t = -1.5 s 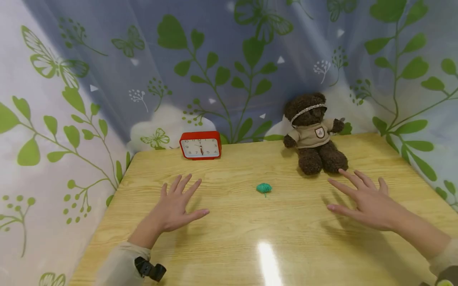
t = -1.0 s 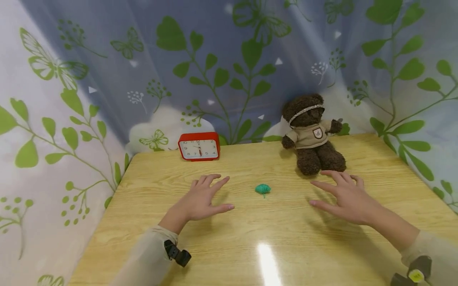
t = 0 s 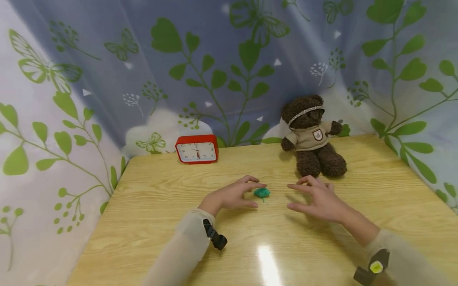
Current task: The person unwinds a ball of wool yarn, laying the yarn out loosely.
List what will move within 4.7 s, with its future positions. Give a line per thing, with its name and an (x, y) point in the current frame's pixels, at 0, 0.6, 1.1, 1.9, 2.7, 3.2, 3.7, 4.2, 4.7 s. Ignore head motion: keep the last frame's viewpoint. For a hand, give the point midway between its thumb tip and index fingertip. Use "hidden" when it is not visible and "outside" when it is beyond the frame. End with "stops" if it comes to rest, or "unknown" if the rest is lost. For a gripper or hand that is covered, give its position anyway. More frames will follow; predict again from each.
green ball of wool yarn: (262, 192) (260, 193) (261, 191) (257, 199) (249, 194) (240, 193) stops
left hand: (261, 192) (264, 192) (263, 190) (258, 195) (252, 188) stops
right hand: (285, 192) (275, 195) (269, 197) (265, 202) (278, 196) (290, 193) (304, 190) (313, 194) (319, 198)

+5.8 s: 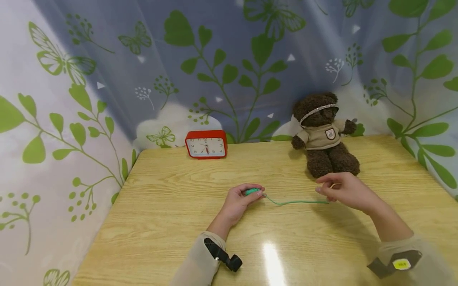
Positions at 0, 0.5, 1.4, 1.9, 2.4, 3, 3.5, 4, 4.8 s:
right hand: (311, 184) (282, 194) (273, 203) (270, 205) (276, 203) (289, 192) (298, 191) (307, 187) (326, 177)

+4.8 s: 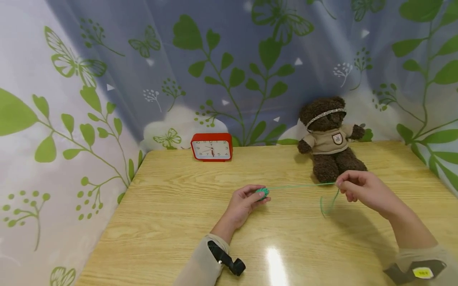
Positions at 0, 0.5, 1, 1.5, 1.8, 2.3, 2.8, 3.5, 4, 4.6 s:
right hand: (333, 182) (336, 187) (330, 204) (328, 204) (325, 202) (306, 191) (288, 195) (279, 211) (288, 199) (304, 187)

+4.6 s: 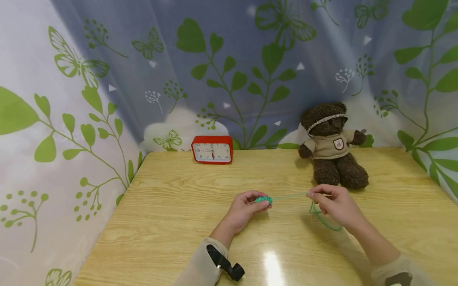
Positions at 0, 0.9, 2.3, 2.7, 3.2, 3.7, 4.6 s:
right hand: (305, 191) (332, 178) (339, 184) (328, 206) (310, 190) (283, 203) (282, 205)

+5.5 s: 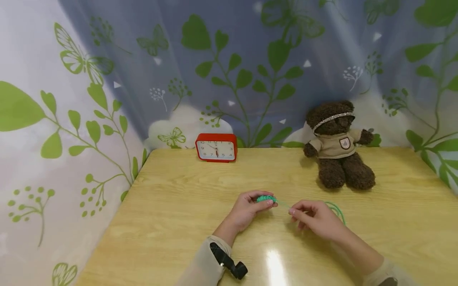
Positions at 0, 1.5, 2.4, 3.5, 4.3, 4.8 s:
right hand: (287, 209) (321, 187) (352, 174) (334, 192) (328, 202) (311, 189)

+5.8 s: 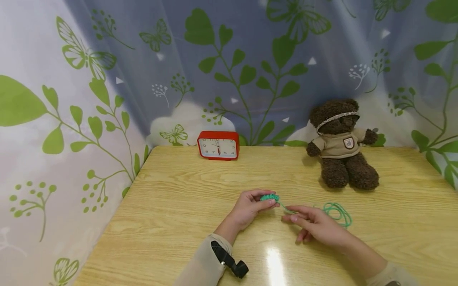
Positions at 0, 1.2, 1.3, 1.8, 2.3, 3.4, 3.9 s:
right hand: (286, 208) (300, 198) (302, 197) (308, 191) (319, 185) (346, 172) (360, 167)

